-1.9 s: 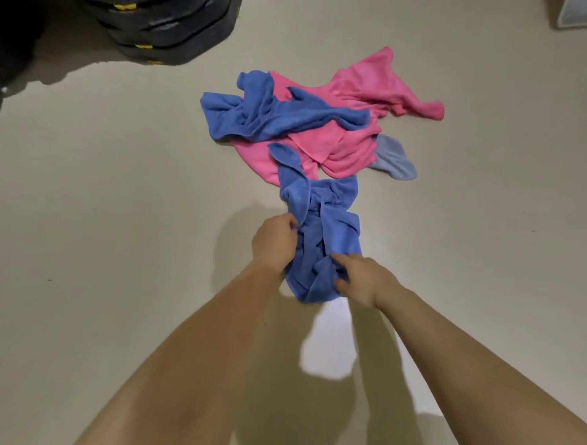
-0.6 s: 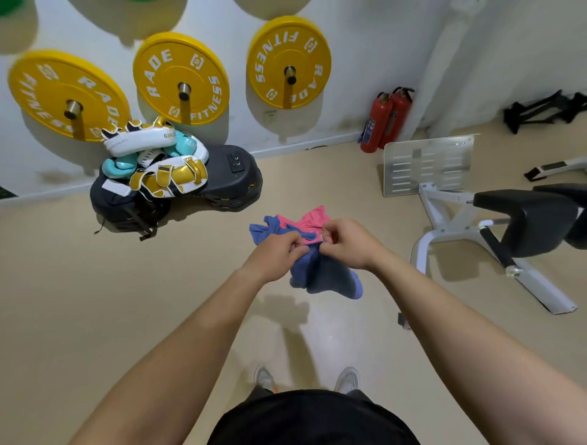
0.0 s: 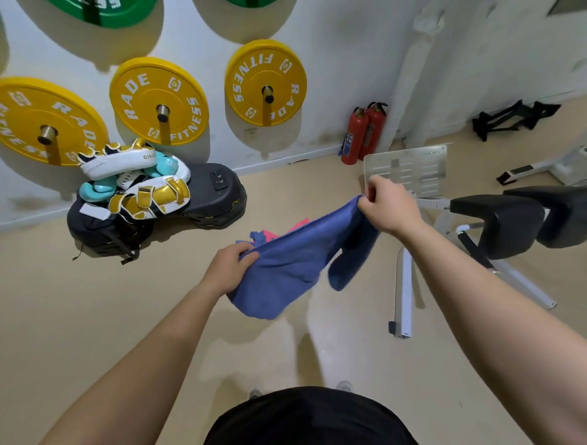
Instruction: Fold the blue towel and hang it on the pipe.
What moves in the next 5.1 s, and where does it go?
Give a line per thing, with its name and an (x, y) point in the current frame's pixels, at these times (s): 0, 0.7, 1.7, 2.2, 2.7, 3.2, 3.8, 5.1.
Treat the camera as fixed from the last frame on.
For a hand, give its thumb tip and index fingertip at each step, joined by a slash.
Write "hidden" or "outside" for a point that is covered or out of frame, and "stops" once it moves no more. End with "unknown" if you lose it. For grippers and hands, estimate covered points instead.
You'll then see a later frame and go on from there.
blue towel: (298, 260) (305, 279) (313, 282) (309, 257) (300, 261) (298, 252) (324, 294) (303, 287)
left hand: (255, 254)/(248, 265) (279, 263)/(281, 265) (291, 244)/(296, 245) (282, 223)/(288, 226) (258, 211)/(262, 213) (256, 222)/(258, 219) (299, 254)/(310, 243) (300, 263)/(306, 248)
right hand: (363, 199)/(371, 201) (320, 242)/(317, 246) (312, 247)/(313, 247) (332, 256)/(341, 258) (345, 264)/(349, 261) (355, 252)/(356, 255) (326, 265)/(313, 263) (300, 253)/(318, 252)

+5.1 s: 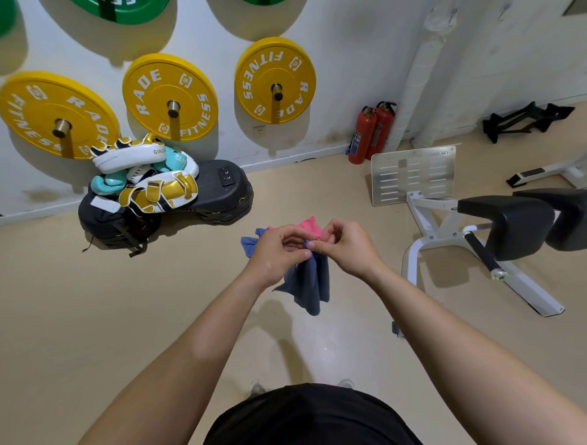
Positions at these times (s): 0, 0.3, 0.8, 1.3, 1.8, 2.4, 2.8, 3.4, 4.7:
blue towel: (308, 278) (303, 278) (297, 281) (275, 236) (286, 243) (291, 247) (298, 233) (300, 241) (304, 271)
left hand: (305, 254)/(312, 240) (295, 244)/(304, 239) (281, 237)/(288, 233) (233, 185)/(239, 178) (221, 189)/(225, 183) (218, 192)/(222, 187) (225, 199)/(227, 191) (229, 186)/(231, 186) (293, 243)/(298, 233)
right hand: (305, 244)/(324, 244) (313, 244)/(301, 247) (310, 260)/(313, 253) (344, 258)/(340, 251) (362, 247)/(345, 255) (346, 238)/(359, 243) (371, 209)/(368, 213) (362, 182)/(368, 190) (303, 251)/(291, 241)

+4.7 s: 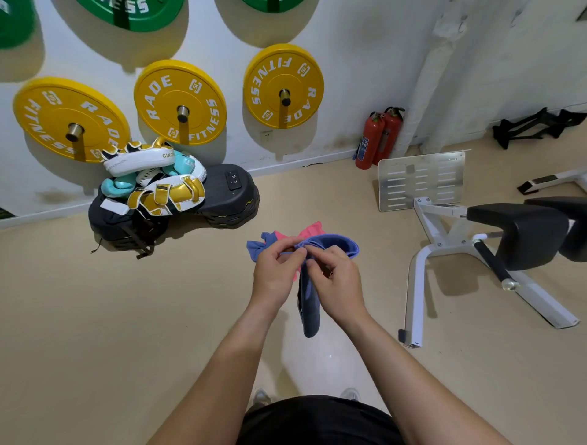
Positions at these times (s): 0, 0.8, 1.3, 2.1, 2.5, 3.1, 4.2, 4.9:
blue towel: (310, 280) (297, 290) (294, 281) (310, 285) (314, 278) (321, 255) (323, 277) (381, 243)
left hand: (300, 251)/(304, 241) (269, 260)/(279, 259) (268, 252)/(279, 249) (310, 265)/(324, 256) (317, 286)/(306, 271) (259, 270)/(251, 276) (329, 260)/(328, 256) (354, 222)/(360, 223)
right hand: (309, 260)/(298, 249) (332, 290)/(331, 278) (337, 289)/(335, 295) (316, 279)/(315, 264) (317, 239)/(309, 241) (396, 205)/(391, 211) (334, 278)/(320, 254) (400, 237)/(399, 225)

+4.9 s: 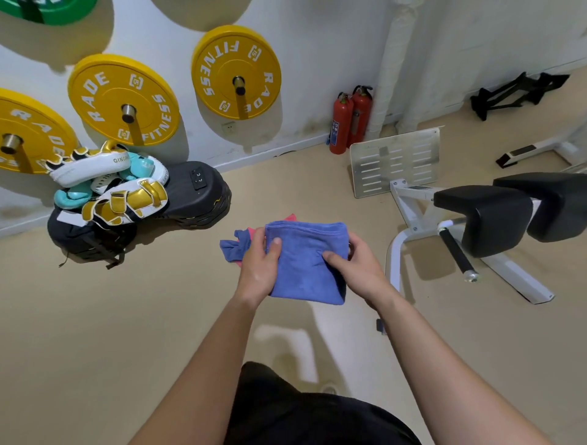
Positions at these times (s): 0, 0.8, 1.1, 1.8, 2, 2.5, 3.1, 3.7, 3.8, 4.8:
blue towel: (306, 261) (355, 80) (397, 24) (420, 1) (418, 10) (422, 3) (422, 6) (421, 10) (421, 9) outside
left hand: (276, 239)/(281, 240) (344, 59)/(337, 59) (390, 5)/(381, 4) outside outside/(405, 1) outside outside (419, 6)/outside (420, 4)/outside outside
right hand: (326, 253)/(326, 238) (366, 66)/(374, 57) (409, 13)/(416, 5) outside outside outside outside (426, 6)/outside (425, 7)/outside outside

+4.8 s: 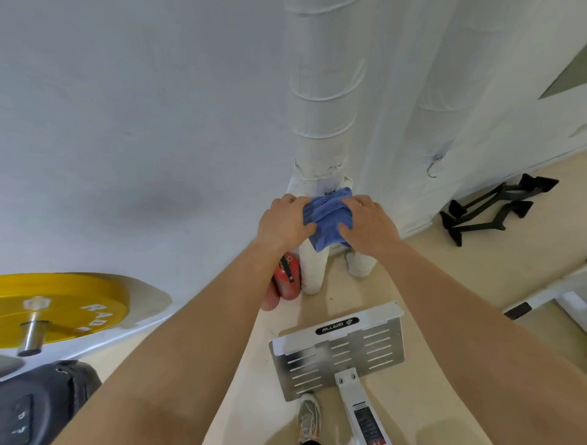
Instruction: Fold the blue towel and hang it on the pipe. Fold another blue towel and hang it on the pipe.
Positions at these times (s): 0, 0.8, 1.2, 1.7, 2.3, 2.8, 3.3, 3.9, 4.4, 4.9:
blue towel: (327, 217) (317, 234) stops
left hand: (312, 223)/(309, 205) outside/(83, 432) outside outside outside outside outside unknown
right hand: (344, 223)/(344, 201) outside/(135, 443) outside outside outside outside outside unknown

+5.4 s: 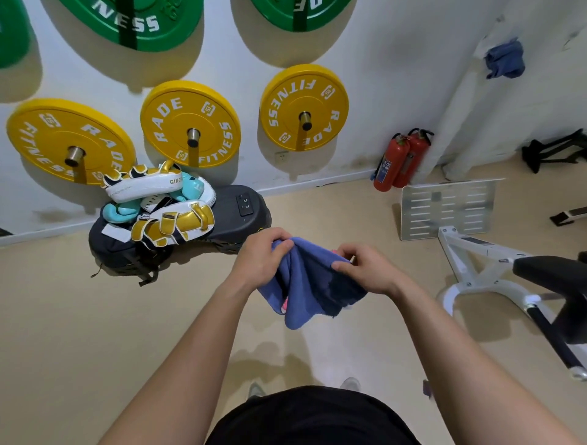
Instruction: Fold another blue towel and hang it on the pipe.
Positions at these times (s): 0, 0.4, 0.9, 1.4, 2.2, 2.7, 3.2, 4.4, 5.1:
blue towel: (310, 280) (311, 272) (317, 286) (303, 273) (314, 289) (304, 293) (287, 278) (289, 250) (314, 294)
left hand: (288, 240)/(293, 245) (276, 254)/(285, 235) (302, 264)/(304, 251) (291, 249)/(293, 250) (309, 258)/(314, 255) (294, 255)/(303, 259) (244, 231)/(253, 230) (217, 207)/(221, 208) (306, 262)/(305, 262)
right hand: (335, 263)/(340, 270) (351, 250)/(359, 264) (327, 255)/(328, 259) (327, 273)/(310, 258) (314, 258)/(325, 265) (307, 266)/(306, 264) (328, 294)/(330, 289) (352, 262)/(362, 261) (320, 266)/(322, 271)

